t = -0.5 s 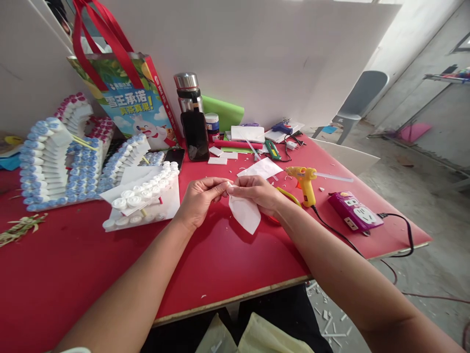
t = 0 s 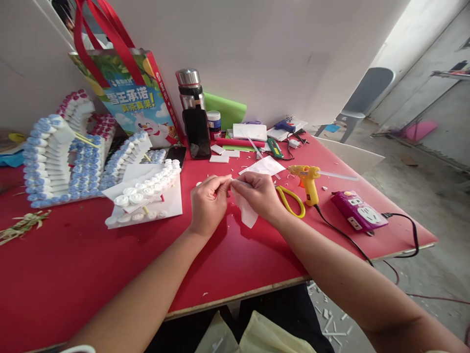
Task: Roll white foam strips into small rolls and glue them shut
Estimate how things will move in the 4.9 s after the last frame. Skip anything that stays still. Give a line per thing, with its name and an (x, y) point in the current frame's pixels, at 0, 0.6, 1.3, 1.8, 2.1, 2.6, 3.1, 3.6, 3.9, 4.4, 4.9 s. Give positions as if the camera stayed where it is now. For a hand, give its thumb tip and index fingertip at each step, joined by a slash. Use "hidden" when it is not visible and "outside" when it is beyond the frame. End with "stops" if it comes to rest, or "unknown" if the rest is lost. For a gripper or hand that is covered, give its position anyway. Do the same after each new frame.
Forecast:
white foam strip: (245, 208) (249, 205) (249, 203) (249, 203) (247, 205) (247, 203) (229, 190) (245, 200) (244, 200) (233, 184) (232, 181)
left hand: (232, 182)/(236, 180) (233, 183)/(235, 183) (231, 182)/(232, 184) (232, 185)/(230, 185) (233, 183)/(230, 185) (231, 181)/(230, 187) (229, 181)/(227, 187) (237, 186)/(235, 189) (235, 185)/(233, 187) (234, 182)/(231, 185) (230, 183)/(234, 181)
right hand: (233, 182)/(239, 192) (234, 184)/(238, 192) (234, 183)/(237, 191) (232, 184)/(241, 190) (232, 184)/(242, 192) (232, 185)/(238, 187) (232, 190)/(235, 193) (237, 187)/(231, 179) (232, 193)/(229, 188) (232, 185)/(237, 190) (231, 181)/(235, 187)

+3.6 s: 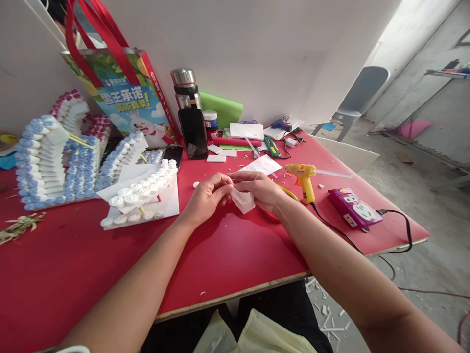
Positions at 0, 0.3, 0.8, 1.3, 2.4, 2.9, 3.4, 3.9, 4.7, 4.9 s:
white foam strip: (242, 199) (240, 199) (230, 183) stops
left hand: (233, 186)/(232, 188) (231, 184)/(230, 187) (230, 181)/(228, 184) (226, 183)/(230, 181) (228, 182)/(235, 183) (227, 184)/(230, 177) (228, 182)/(226, 182) (230, 183)/(226, 184) (231, 183)/(233, 184) (231, 183)/(231, 185)
right hand: (233, 186)/(228, 179) (228, 192)/(225, 187) (228, 185)/(234, 189) (227, 180)/(231, 186) (231, 183)/(230, 185) (230, 184)/(228, 185) (228, 181)/(235, 189) stops

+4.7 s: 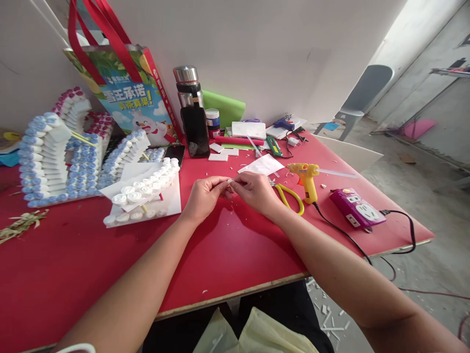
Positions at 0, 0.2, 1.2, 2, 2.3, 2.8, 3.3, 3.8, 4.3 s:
white foam strip: (231, 182) (232, 182) (225, 179) (246, 190) (229, 178) stops
left hand: (234, 181)/(236, 183) (234, 182)/(234, 184) (216, 172)/(214, 176) (231, 180)/(233, 181) (230, 179)/(230, 180) (232, 180)/(231, 182) (233, 183)/(235, 180) (232, 180)/(233, 178) (232, 180)/(230, 181)
right hand: (233, 183)/(235, 191) (234, 183)/(237, 191) (252, 174)/(243, 176) (234, 173)/(235, 185) (231, 180)/(237, 192) (235, 184)/(233, 191) stops

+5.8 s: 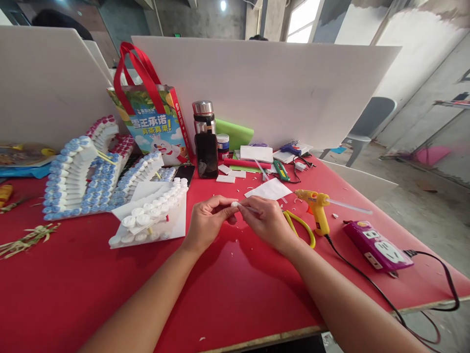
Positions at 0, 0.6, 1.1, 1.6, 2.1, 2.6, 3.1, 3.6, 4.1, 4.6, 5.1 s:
white foam strip: (235, 205) (237, 205) (236, 205) (246, 208) (247, 208) (247, 213) (235, 208) (234, 207) (236, 209) (237, 207) (243, 209)
right hand: (241, 208)/(239, 216) (242, 207)/(240, 216) (242, 209)/(240, 215) (246, 194)/(246, 212) (248, 195)/(241, 207) (243, 202)/(242, 212) (239, 208)/(240, 219) (243, 212)/(241, 219) (242, 211)/(243, 221) (240, 209)/(243, 219) (243, 196)/(240, 208)

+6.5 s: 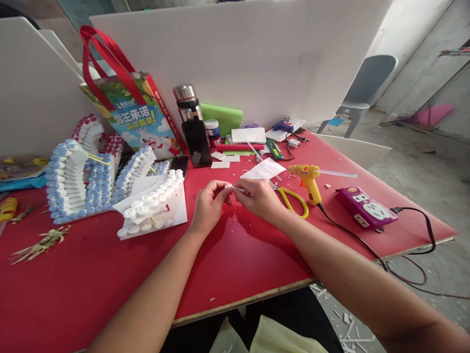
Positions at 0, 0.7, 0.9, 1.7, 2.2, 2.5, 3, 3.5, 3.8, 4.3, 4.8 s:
left hand: (232, 187)/(231, 188) (232, 188)/(232, 188) (236, 191)/(232, 192) (238, 194)/(239, 183) (235, 191)/(239, 191) (232, 188)/(236, 186) (234, 190)/(239, 188) (234, 189)/(237, 186) stops
right hand: (234, 190)/(238, 198) (236, 191)/(234, 196) (240, 193)/(235, 198) (237, 192)/(237, 201) (235, 190)/(237, 199) (238, 176)/(234, 192) (232, 187)/(235, 194) (230, 188)/(237, 199) (231, 187)/(234, 197) (235, 190)/(234, 196) (236, 193)/(234, 200)

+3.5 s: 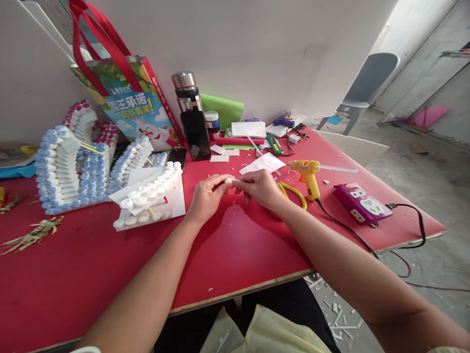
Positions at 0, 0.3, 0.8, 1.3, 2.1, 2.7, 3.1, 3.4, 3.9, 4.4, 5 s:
white foam strip: (229, 181) (228, 181) (229, 181) (229, 185) (235, 180) (231, 179) (232, 182) (233, 181) (227, 178) (230, 179) (219, 176)
yellow hot glue gun: (308, 175) (308, 175) (308, 175) (308, 175) (308, 175) (308, 175) (308, 175) (308, 175) (308, 175) (306, 172) (260, 170)
left hand: (233, 182)/(236, 179) (232, 181)/(235, 179) (234, 183)/(235, 181) (237, 187)/(234, 182) (234, 182)/(234, 185) (232, 182)/(232, 183) (236, 185)/(234, 182) (235, 184)/(232, 183) (226, 180)/(223, 185) (226, 182)/(227, 186) (214, 176)/(215, 180)
right hand: (229, 181)/(236, 192) (230, 180)/(233, 191) (235, 183)/(233, 189) (235, 186)/(233, 193) (239, 166)/(241, 184) (235, 181)/(233, 180) (236, 181)/(236, 184) (242, 171)/(242, 183) (289, 191)/(312, 208) (295, 178)/(305, 186) (253, 172)/(255, 187)

